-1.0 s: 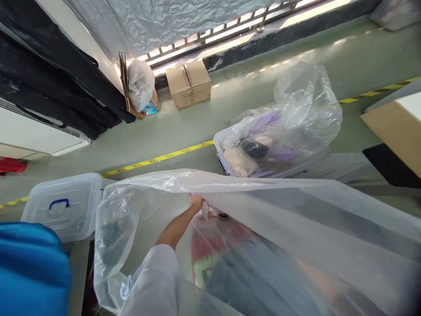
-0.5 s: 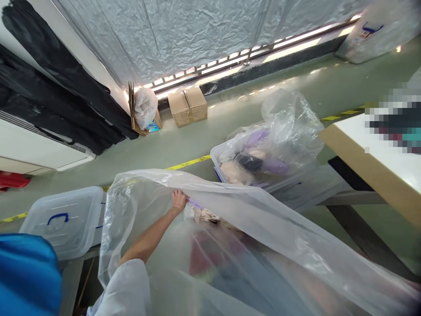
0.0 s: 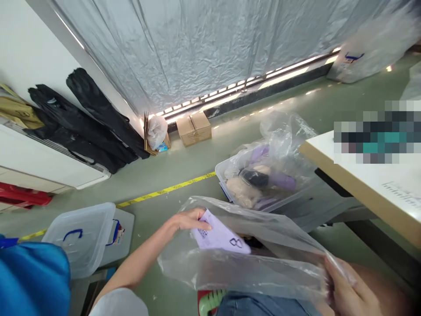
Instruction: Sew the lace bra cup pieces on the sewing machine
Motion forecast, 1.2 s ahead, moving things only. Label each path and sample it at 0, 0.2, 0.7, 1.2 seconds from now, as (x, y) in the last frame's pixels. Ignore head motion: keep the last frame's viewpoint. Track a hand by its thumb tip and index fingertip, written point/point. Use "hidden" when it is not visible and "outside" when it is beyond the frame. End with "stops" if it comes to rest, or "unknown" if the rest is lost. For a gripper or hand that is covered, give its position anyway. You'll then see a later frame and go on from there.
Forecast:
large clear plastic bag: (257, 250) (200, 254) (204, 256) (202, 258)
purple paper sheet with QR codes: (220, 234) (271, 246) (307, 259) (325, 266)
left hand: (215, 231)/(216, 231) (232, 249)/(244, 230) (287, 261)/(299, 239) (298, 257)/(317, 242)
right hand: (323, 250)/(314, 256) (330, 259)/(321, 261) (345, 282)/(330, 273) (345, 285)/(332, 277)

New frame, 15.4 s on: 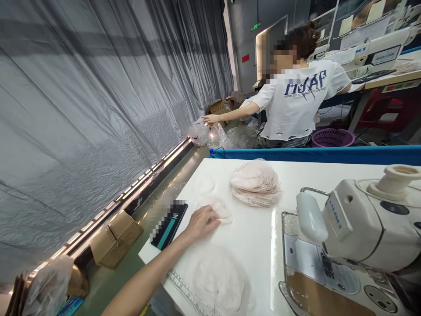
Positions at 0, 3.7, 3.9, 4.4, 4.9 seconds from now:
thick stack of pale pink lace cup pieces: (255, 184) (260, 186) (252, 180) (224, 157) hidden
left hand: (218, 221)/(219, 224) (260, 171)/(247, 172) unknown

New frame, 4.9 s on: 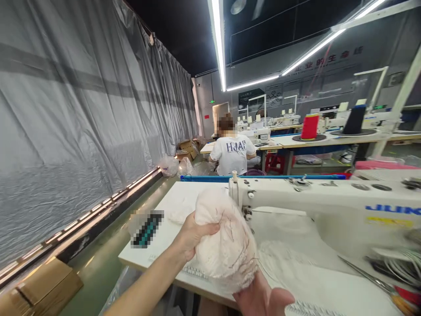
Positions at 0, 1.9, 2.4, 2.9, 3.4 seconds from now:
thick stack of pale pink lace cup pieces: (225, 241) outside outside outside outside

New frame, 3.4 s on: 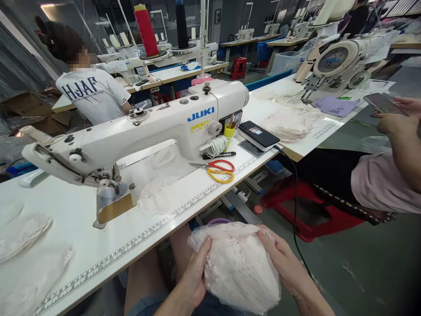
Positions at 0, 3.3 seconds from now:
thick stack of pale pink lace cup pieces: (238, 263) (284, 109)
right hand: (257, 228)/(250, 237) (314, 74)/(314, 74)

